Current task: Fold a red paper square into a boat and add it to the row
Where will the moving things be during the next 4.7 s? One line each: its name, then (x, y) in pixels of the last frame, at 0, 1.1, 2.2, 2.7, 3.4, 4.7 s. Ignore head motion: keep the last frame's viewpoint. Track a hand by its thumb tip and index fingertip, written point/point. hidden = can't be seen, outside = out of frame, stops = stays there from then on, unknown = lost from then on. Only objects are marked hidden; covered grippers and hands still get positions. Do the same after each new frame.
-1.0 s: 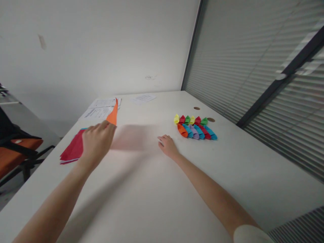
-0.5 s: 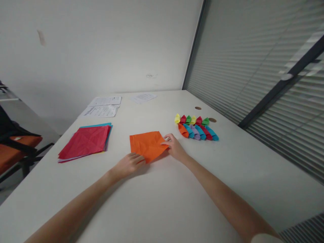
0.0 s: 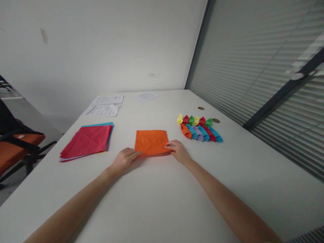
orange paper square: (152, 142) (155, 154) (153, 154) (152, 153) (153, 149) (156, 147)
left hand: (139, 158)/(143, 152) (147, 161)/(145, 148) (148, 164)/(145, 147) (148, 163)/(145, 147) (150, 170)/(153, 157) (146, 165)/(150, 154)
right hand: (173, 151)/(163, 148) (166, 142)/(165, 134) (151, 145)/(154, 134) (156, 153)/(158, 141) (157, 161)/(154, 149) (178, 146)/(174, 144)

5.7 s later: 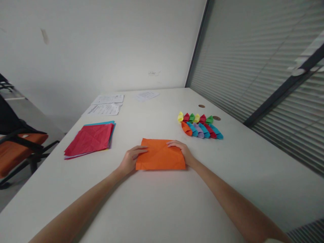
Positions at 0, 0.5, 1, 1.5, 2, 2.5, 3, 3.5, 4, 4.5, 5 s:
orange paper square: (160, 155) (157, 149) (159, 150) (158, 150) (159, 149) (159, 151) (159, 149) (157, 144) (156, 145) (152, 143) (157, 147)
left hand: (143, 155)/(148, 152) (141, 153)/(144, 148) (140, 149)/(138, 139) (142, 153)/(143, 150) (143, 153)/(143, 151) (143, 154)/(144, 151) (144, 155)/(145, 151) (144, 153)/(144, 151) (141, 150)/(141, 148) (135, 141)/(135, 142) (142, 150)/(140, 141)
right hand: (172, 150)/(167, 149) (173, 146)/(169, 141) (173, 145)/(169, 141) (171, 148)/(168, 141) (173, 147)/(170, 141) (174, 146)/(171, 144) (172, 147)/(170, 143) (174, 145)/(171, 143) (174, 144)/(171, 143) (168, 149)/(166, 149) (169, 144)/(171, 138)

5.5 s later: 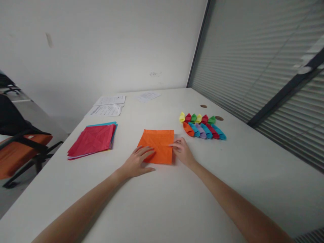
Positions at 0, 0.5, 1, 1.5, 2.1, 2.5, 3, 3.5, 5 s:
orange paper square: (157, 146) (160, 147) (160, 140) (159, 137) (159, 137) (162, 137) (160, 141) (157, 137) (163, 128)
left hand: (153, 170)/(156, 152) (146, 157)/(153, 153) (142, 148)/(142, 150) (141, 146)/(138, 150) (140, 146)/(137, 142) (141, 148)/(139, 145) (142, 149)/(141, 147) (139, 146)/(135, 147) (148, 127)/(146, 126)
right hand: (173, 147)/(168, 146) (179, 148)/(172, 147) (180, 141)/(180, 142) (181, 140)/(181, 141) (181, 140)/(181, 140) (183, 138)/(183, 138) (180, 144)/(179, 142) (177, 145)/(177, 143) (167, 125)/(167, 127)

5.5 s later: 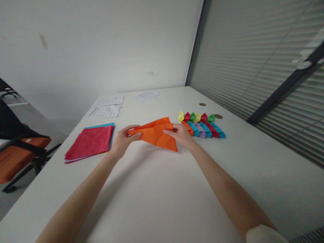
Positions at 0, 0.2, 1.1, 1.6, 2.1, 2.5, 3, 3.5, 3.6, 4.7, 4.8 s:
left hand: (142, 133)/(140, 127) (141, 134)/(137, 126) (136, 134)/(130, 133) (135, 133)/(134, 128) (134, 130)/(133, 132) stops
right hand: (162, 131)/(164, 132) (162, 131)/(163, 132) (166, 126)/(167, 128) (166, 126)/(167, 126) (166, 125)/(166, 129) (167, 124)/(169, 127) (169, 123)/(172, 130) (169, 123)/(170, 128) (169, 123)/(170, 128) (170, 122)/(171, 123) (171, 122)/(170, 123)

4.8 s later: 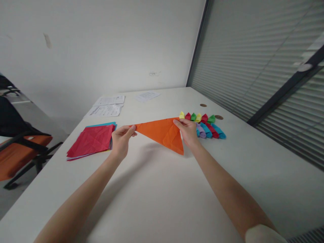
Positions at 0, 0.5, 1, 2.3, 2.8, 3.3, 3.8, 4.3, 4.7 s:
orange paper square: (165, 132) (164, 132) (165, 133) (166, 133) (165, 132) (166, 132) (166, 132) (165, 133) (164, 139)
left hand: (136, 127)/(135, 130) (135, 127)/(135, 126) (135, 126)/(135, 128) (138, 128)/(135, 134) (137, 128)/(136, 134) (136, 128)/(136, 129) (134, 127)/(133, 130) (132, 124)/(130, 128) (145, 135)/(142, 127)
right hand: (173, 120)/(173, 122) (173, 120)/(173, 123) (174, 120)/(173, 122) (173, 121)/(173, 123) (173, 121)/(173, 123) (174, 120)/(174, 122) (175, 120)/(174, 121) (174, 120)/(175, 127) (168, 125)/(173, 132)

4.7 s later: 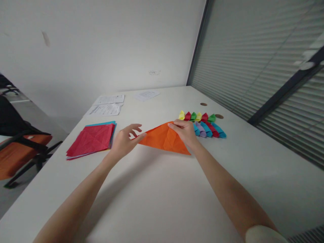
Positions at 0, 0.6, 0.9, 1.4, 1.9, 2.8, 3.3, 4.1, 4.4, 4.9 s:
orange paper square: (165, 138) (165, 143) (165, 144) (157, 150) (147, 140) (140, 132) (141, 133) (143, 135) (147, 133) (147, 133)
left hand: (145, 134)/(142, 126) (148, 138)/(147, 143) (148, 138)/(146, 144) (154, 137)/(155, 136) (139, 126)/(139, 128) (126, 120)/(125, 122) (126, 121)/(125, 123) (127, 122)/(126, 124) stops
right hand: (168, 124)/(173, 131) (166, 125)/(175, 133) (166, 125)/(173, 133) (156, 135)/(155, 141) (157, 137)/(158, 138) (168, 124)/(171, 123) (169, 122)/(172, 120) (171, 122)/(173, 121) (176, 117)/(176, 118) (178, 115)/(177, 116)

